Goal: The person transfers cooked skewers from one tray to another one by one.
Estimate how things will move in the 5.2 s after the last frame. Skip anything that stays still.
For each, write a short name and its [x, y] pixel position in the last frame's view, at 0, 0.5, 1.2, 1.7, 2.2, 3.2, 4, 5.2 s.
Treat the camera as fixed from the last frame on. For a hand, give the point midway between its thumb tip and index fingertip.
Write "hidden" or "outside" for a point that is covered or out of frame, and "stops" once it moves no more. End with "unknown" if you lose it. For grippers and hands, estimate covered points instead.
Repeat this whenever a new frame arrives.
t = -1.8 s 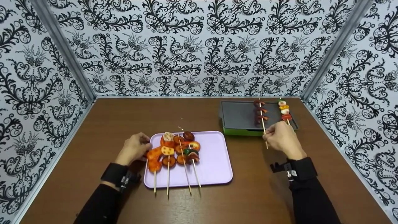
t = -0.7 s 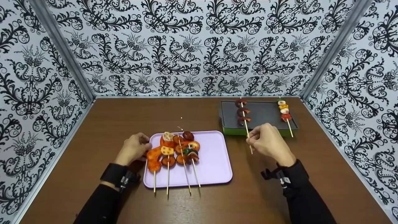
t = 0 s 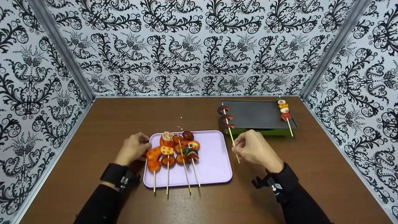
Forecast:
dark red sausage skewer: [227, 121] [218, 131] [208, 144] [205, 148] stops
right hand: [236, 150] [227, 157] [220, 168] [217, 173] unknown

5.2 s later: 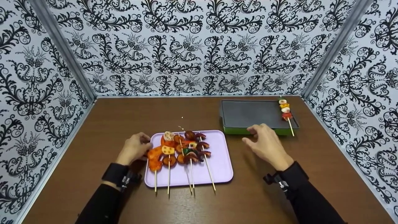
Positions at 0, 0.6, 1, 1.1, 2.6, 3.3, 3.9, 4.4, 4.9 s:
right hand: [247, 137] [264, 129] [278, 125] [279, 124] [292, 128] [293, 130] [291, 133] stops

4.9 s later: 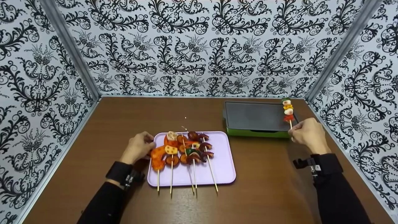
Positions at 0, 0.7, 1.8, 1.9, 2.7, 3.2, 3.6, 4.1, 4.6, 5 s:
colorful vegetable skewer: [289, 114] [280, 114] [263, 119] [261, 120] [248, 125] [237, 132] [231, 136] [224, 144] [221, 150] [219, 153]
right hand: [293, 134] [284, 137] [267, 144] [266, 145] [254, 152] [245, 159] [240, 163] [234, 170] [230, 177] [228, 179]

